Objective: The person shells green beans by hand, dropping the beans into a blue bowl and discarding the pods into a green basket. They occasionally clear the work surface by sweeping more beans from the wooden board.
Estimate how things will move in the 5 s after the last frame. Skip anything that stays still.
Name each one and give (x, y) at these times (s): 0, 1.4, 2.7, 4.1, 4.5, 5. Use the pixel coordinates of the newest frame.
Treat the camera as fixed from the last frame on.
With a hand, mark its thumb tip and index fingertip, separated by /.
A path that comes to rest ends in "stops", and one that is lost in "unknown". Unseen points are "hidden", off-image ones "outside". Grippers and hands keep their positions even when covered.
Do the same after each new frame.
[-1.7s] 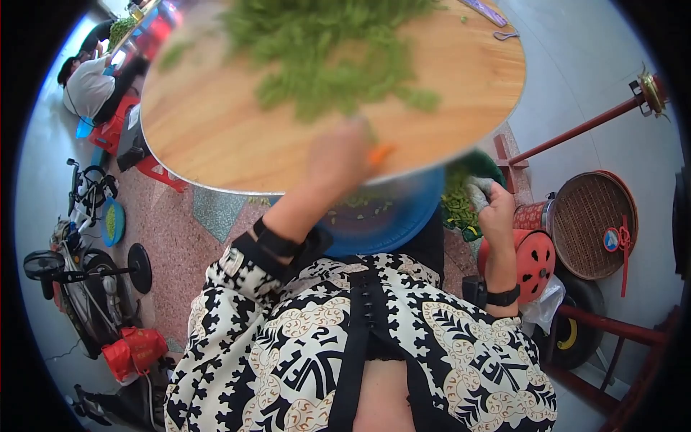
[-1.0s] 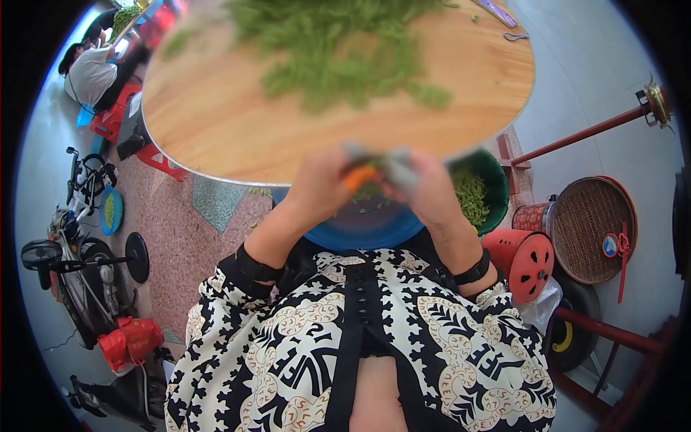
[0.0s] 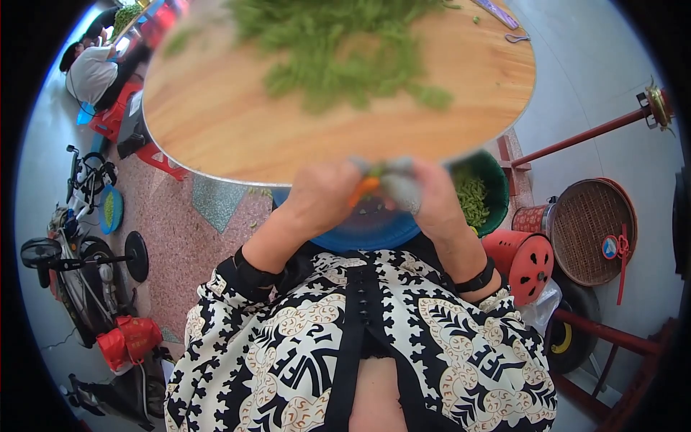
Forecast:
green bean pod: (376, 171) (371, 189) hidden hidden hidden hidden
left hand: (366, 184)/(356, 175) (366, 190)/(369, 192) (349, 96)/(346, 85) (366, 185)/(358, 176) stops
right hand: (384, 184)/(377, 174) (382, 203)/(377, 191) (414, 150)/(405, 136) (381, 171)/(377, 170) (384, 178)/(380, 177) (385, 185)/(380, 181)

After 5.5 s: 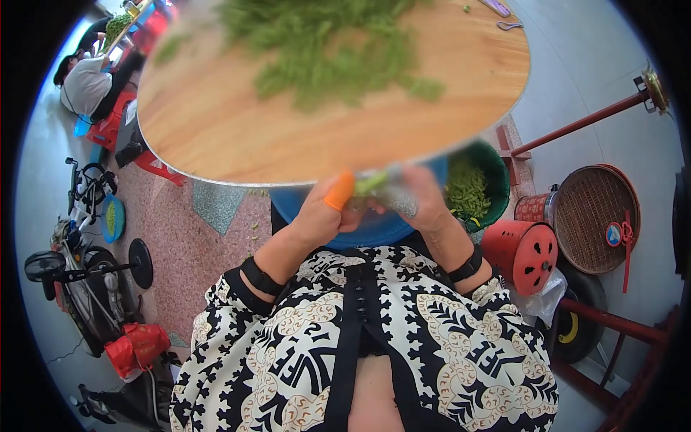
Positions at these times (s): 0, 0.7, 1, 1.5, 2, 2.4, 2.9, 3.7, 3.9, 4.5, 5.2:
green bean pod: (370, 183) (374, 177) (366, 172) (363, 183) (365, 197) (469, 184) hidden hidden hidden hidden hidden
left hand: (347, 172)/(366, 200) (365, 178)/(371, 194) (366, 179)/(363, 173) (368, 188)/(375, 186) (354, 205)/(369, 196) (353, 203)/(362, 189) (344, 104)/(338, 97) (361, 169)/(355, 154) (364, 174)/(356, 158) (362, 181)/(352, 170) (368, 179)/(362, 167)
right hand: (379, 190)/(370, 184) (382, 183)/(375, 182) (371, 187)/(369, 186) (372, 196)/(373, 192) (371, 206)/(370, 205) (473, 193)/(476, 184) (437, 180)/(432, 170) (378, 167)/(371, 159) (379, 169)/(371, 164) (373, 174)/(369, 173) (373, 185)/(368, 181)

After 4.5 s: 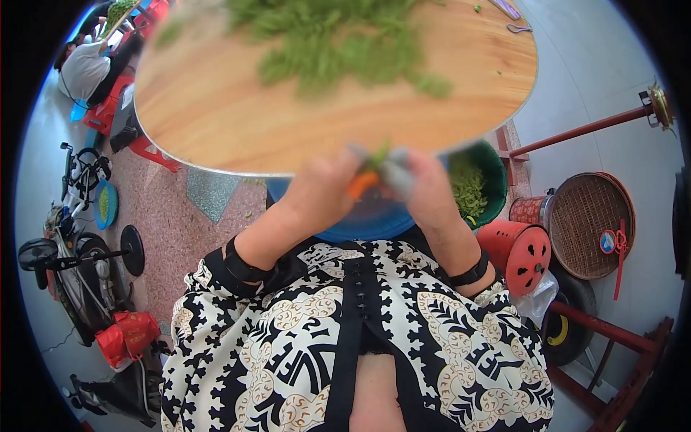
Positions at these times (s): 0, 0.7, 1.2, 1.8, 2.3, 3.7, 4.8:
green bean pod: (377, 160) (376, 163) (369, 190) (392, 191) hidden hidden hidden
left hand: (369, 177)/(360, 164) (376, 175)/(369, 162) (368, 184)/(374, 188) (353, 207)/(361, 189) (299, 86)/(290, 82) (364, 179)/(356, 165) (358, 177)/(355, 168)
right hand: (381, 170)/(377, 169) (381, 182)/(375, 177) (378, 195)/(367, 174) (405, 194)/(403, 181) (463, 177)/(460, 167) (372, 157)/(369, 151) (374, 167)/(368, 167)

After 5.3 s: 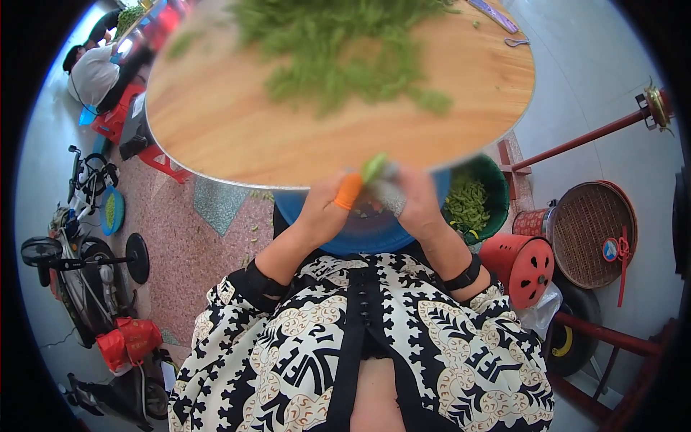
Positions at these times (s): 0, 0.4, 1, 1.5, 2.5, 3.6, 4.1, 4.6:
green bean pod: (374, 168) (364, 179) (361, 174) (369, 177) hidden hidden hidden hidden
left hand: (363, 181)/(365, 190) (362, 174)/(365, 177) (366, 173)/(370, 168) (366, 190)/(366, 169) (306, 123)/(299, 111) (347, 162)/(352, 150) (344, 150)/(352, 146) (359, 172)/(363, 150)
right hand: (371, 188)/(368, 183) (374, 192)/(372, 194) (379, 190)/(376, 184) (381, 190)/(379, 184) (410, 180)/(407, 170) (364, 179)/(359, 161) (354, 190)/(349, 165) (368, 186)/(360, 170)

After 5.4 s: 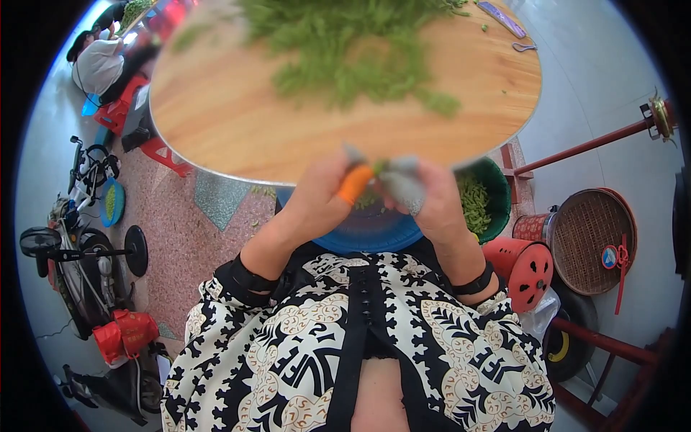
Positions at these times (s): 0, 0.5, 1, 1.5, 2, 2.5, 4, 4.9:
green bean pod: (379, 168) (376, 174) (379, 180) (373, 198) (375, 210) hidden hidden hidden
left hand: (371, 173)/(368, 173) (375, 184)/(365, 173) (373, 184)/(372, 182) (373, 201)/(369, 204) (368, 225)/(365, 213) (332, 103)/(317, 98) (361, 173)/(360, 169) (376, 185)/(373, 180)
right hand: (389, 182)/(381, 170) (385, 180)/(380, 174) (387, 191)/(384, 184) (382, 208)/(377, 197) (390, 218)/(386, 210) (474, 205)/(474, 196) (393, 164)/(386, 163) (386, 178)/(380, 173)

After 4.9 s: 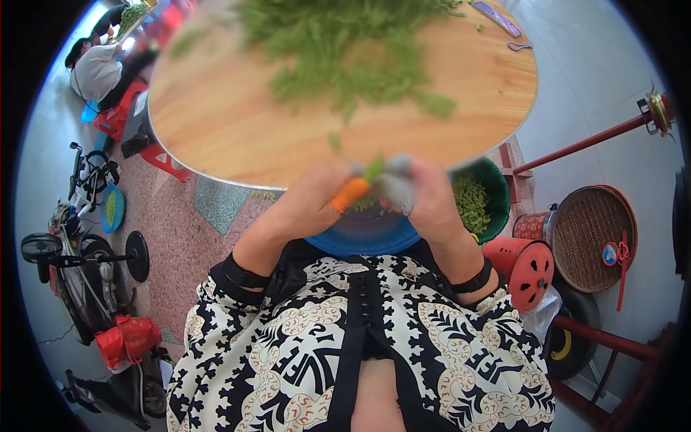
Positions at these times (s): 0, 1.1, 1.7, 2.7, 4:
green bean pod: (374, 170) (369, 175) (363, 181) hidden hidden
green bean pod: (335, 141) (335, 141) (335, 141) (339, 139) (359, 166)
left hand: (370, 189)/(368, 184) (377, 183)/(369, 175) (364, 184)/(368, 185) (348, 169)/(350, 154) (357, 177)/(357, 162)
right hand: (381, 182)/(375, 177) (381, 182)/(377, 180) (374, 194)/(370, 192) (480, 207)/(480, 201) (385, 178)/(374, 167)

